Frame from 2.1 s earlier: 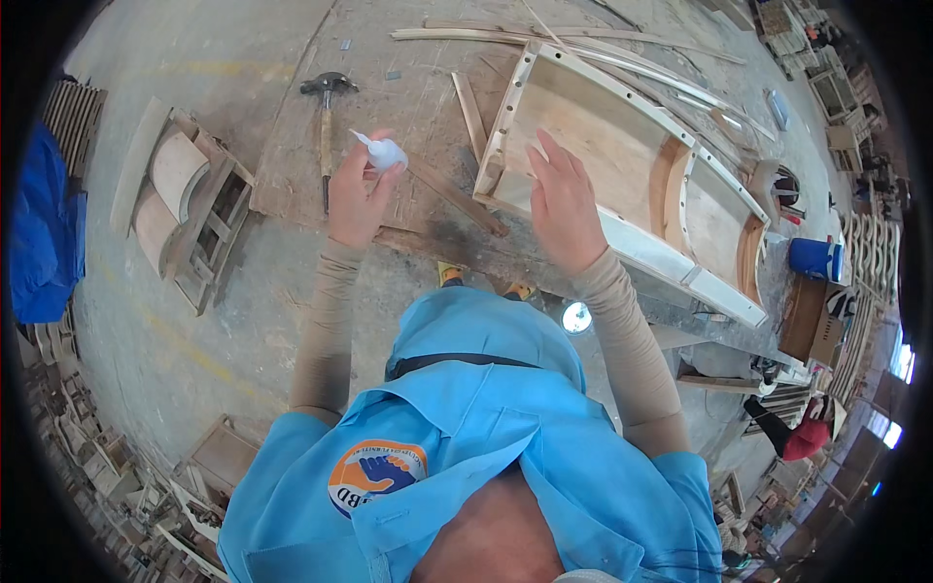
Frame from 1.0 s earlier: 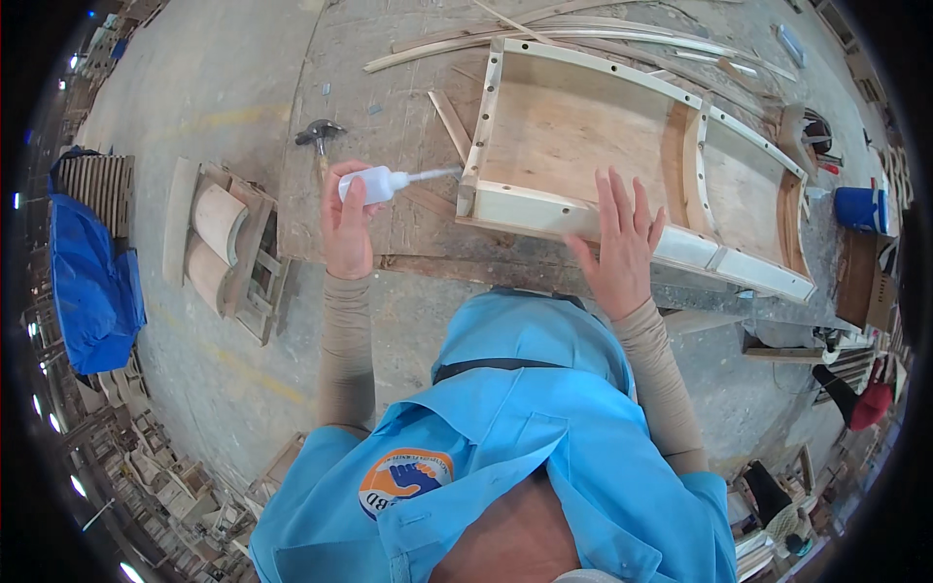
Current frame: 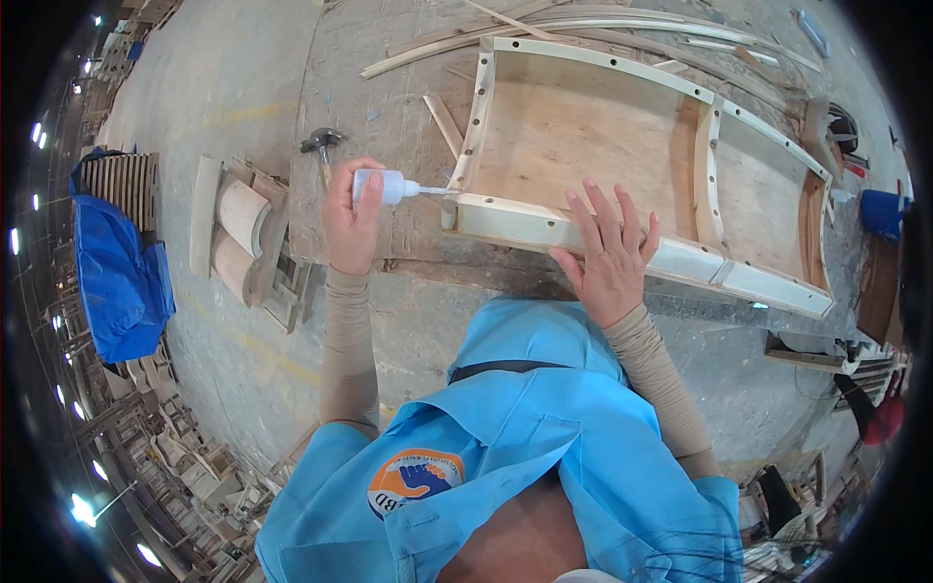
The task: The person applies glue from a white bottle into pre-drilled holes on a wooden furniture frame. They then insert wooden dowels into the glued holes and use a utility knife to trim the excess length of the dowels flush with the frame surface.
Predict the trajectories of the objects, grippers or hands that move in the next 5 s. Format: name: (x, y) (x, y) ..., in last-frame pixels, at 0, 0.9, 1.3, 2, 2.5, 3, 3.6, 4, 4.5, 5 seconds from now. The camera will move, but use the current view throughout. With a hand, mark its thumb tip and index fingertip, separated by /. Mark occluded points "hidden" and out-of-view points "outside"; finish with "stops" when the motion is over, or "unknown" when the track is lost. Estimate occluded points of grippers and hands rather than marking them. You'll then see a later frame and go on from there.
white glue bottle: (382, 187) (363, 176) (382, 157) (392, 157) stops
curved wooden furniture frame: (663, 169) (663, 169) (663, 169) (663, 169) (673, 181) (670, 174) (712, 115) (699, 77) (669, 62) (617, 85)
left hand: (375, 173)/(379, 170) (355, 171)/(346, 160) (390, 153)/(362, 136) (415, 82)/(409, 55) (712, 107)/(697, 91) (717, 109)/(695, 84) outside unknown
right hand: (557, 251)/(574, 195) (555, 249)/(574, 193) (558, 251)/(579, 196) (729, 301)/(709, 275) (714, 287)/(683, 273) (708, 276)/(677, 267) (797, 300)/(775, 263) (869, 206)/(852, 169) (855, 98)/(837, 106) (813, 126)/(771, 112)

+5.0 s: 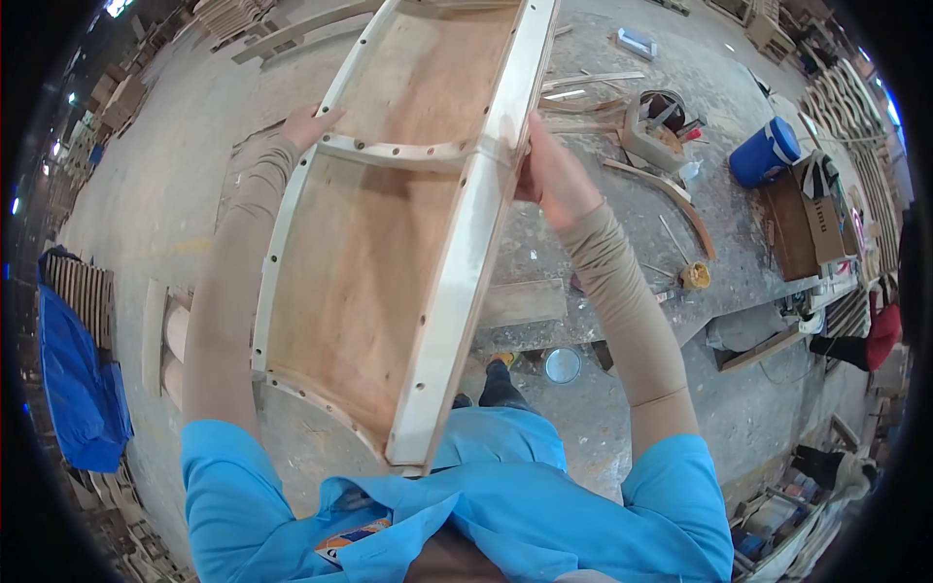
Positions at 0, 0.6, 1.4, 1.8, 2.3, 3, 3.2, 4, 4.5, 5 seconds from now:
curved wooden furniture frame: (408, 175) (428, 189) (455, 151) (516, 154) (506, 213) (507, 240) (504, 240) (494, 240) (487, 224) (490, 232)
thin wood sliver: hidden hidden hidden hidden hidden hidden hidden (535, 356) (556, 321) (580, 276)
left hand: (345, 111)/(334, 115) (376, 123)/(365, 122) (361, 105)/(357, 125) (371, 172)/(391, 184) (438, 307)/(440, 290) (465, 320)/(466, 304) (467, 329)/(460, 309) (491, 388)/(492, 381) (491, 324)/(489, 315) (556, 227)/(548, 214)
right hand: (530, 115)/(499, 131) (536, 176)/(526, 161) (528, 103)/(541, 94) (537, 46)/(536, 39) (469, 113)/(470, 105) (461, 149)/(465, 143) (458, 150)/(462, 147) (465, 161)/(468, 151) (497, 151)/(489, 135) (680, 357)/(679, 342)

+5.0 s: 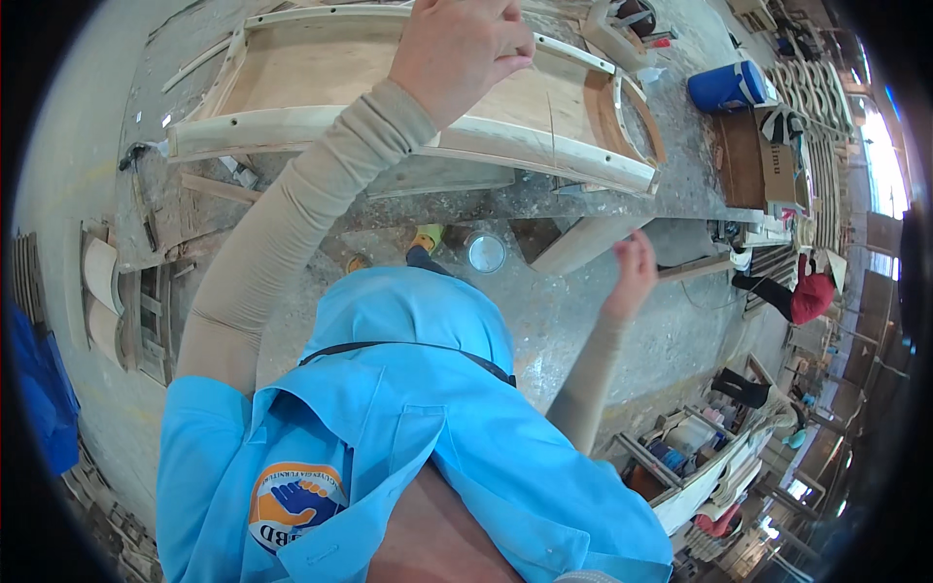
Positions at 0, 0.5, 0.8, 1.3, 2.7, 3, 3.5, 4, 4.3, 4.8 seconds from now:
utility knife: (241, 172) (241, 172) (241, 172) (241, 172) (241, 172) (241, 172) (232, 173) (165, 198) (369, 93) (495, 47)
thin wood sliver: (551, 120) (607, 122) (611, 119) (613, 143) hidden hidden hidden hidden hidden hidden
left hand: (530, 63)/(522, 49) (644, 61)/(641, 54) (650, 55)/(647, 49) (654, 76)/(652, 66) (200, 199)/(198, 202) (233, 184)/(225, 180) (237, 181)/(221, 159) (164, 218)/(173, 196) (265, 156)/(283, 139) (426, 53)/(432, 49)
right hand: (632, 242)/(630, 227) (583, 206)/(590, 191) (570, 188)/(586, 174) (565, 175)/(575, 176) (598, 281)/(602, 281) (576, 259)/(590, 239) (532, 257)/(558, 232) (620, 205)/(632, 193) (603, 191)/(611, 180) (640, 193)/(640, 194)

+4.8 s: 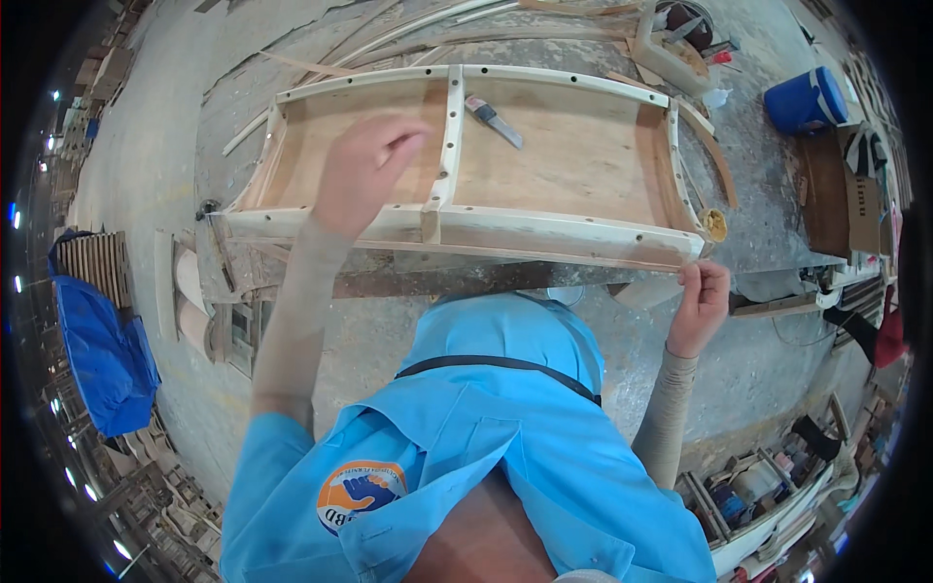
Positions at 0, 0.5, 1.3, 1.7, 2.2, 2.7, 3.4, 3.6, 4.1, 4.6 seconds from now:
utility knife: (493, 120) (492, 127) (555, 139) (528, 179) (490, 154) (423, 138) (233, 284) (297, 277) (310, 267) (326, 256)
left hand: (415, 144)/(423, 136) (475, 115)/(490, 110) (520, 157)/(527, 138) (495, 194)/(499, 177) (458, 179)/(458, 162) (398, 166)/(397, 148) (249, 291)/(247, 285) (301, 283)/(299, 279) (297, 268)/(292, 264) (253, 212)/(236, 209)
right hand: (690, 267)/(690, 267) (652, 345)/(657, 346) (686, 275)/(694, 268) (694, 266)/(698, 261) (705, 307)/(711, 295) (722, 268)/(728, 249) (707, 67)/(708, 66) (691, 56)/(693, 56) (681, 52)/(695, 55) (752, 147)/(750, 147)

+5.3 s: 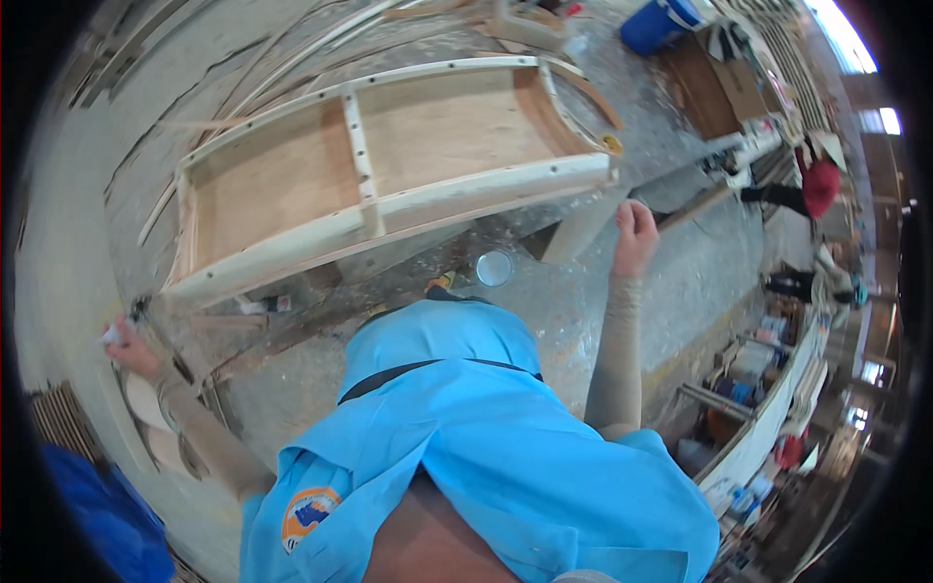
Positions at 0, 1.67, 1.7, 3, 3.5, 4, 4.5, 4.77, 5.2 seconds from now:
white glue bottle: (114, 334) (405, 149) (415, 148) (579, 148) (590, 146) (598, 149) (593, 149) (592, 150) (578, 137)
left hand: (117, 317)/(112, 322) (409, 170)/(395, 130) (419, 169)/(404, 130) (573, 140)/(563, 133) (583, 142)/(572, 134) (590, 148)/(580, 137) (584, 149)/(574, 138) (581, 149)/(571, 139) (565, 129)/(558, 128)
right hand: (625, 205)/(624, 203) (596, 219)/(608, 179) (594, 221)/(607, 180) (610, 223)/(630, 193) (598, 214)/(629, 203) (600, 211)/(638, 195) (598, 213)/(635, 195) (605, 212)/(636, 194) (636, 191)/(645, 172)

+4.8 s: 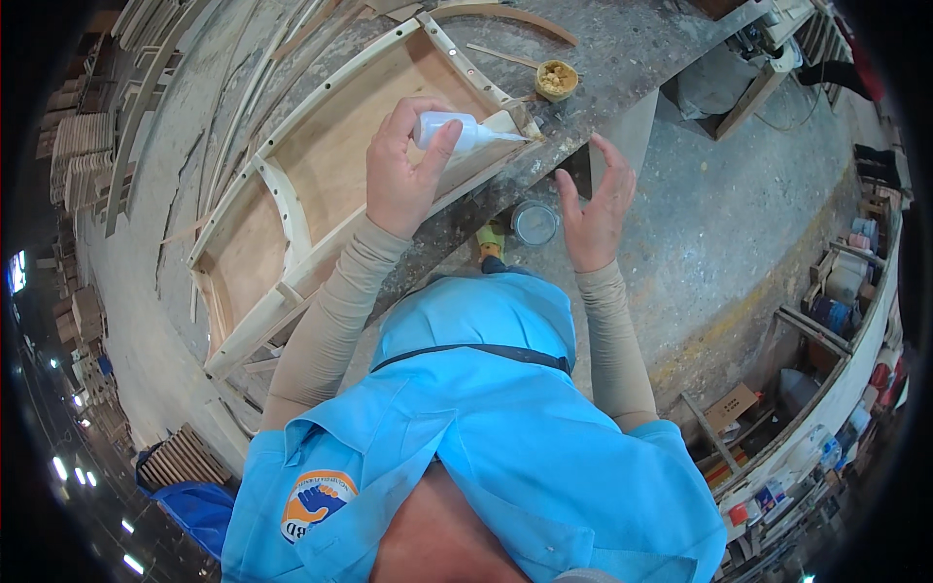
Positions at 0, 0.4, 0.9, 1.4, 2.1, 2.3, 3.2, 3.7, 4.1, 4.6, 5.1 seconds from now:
white glue bottle: (449, 133) (413, 135) (230, 276) (256, 427) (231, 364) (235, 370) (242, 371) (244, 362) (244, 355) (249, 357) (256, 355)
left hand: (456, 128)/(445, 118) (405, 124)/(412, 119) (202, 296)/(219, 268) (246, 444)/(246, 422) (217, 378)/(224, 358) (221, 381)/(227, 362) (228, 378)/(236, 362) (230, 370)/(237, 352) (229, 362)/(238, 345) (233, 365)/(241, 348) (240, 361)/(250, 345)
right hand: (562, 175)/(597, 138) (594, 135)/(596, 103) outside outside (338, 178)/(333, 180) (326, 279)/(319, 279) (368, 281)/(325, 279) (363, 280)/(319, 272) (366, 288)/(321, 290) (360, 287)/(316, 279) (365, 295)/(321, 284)

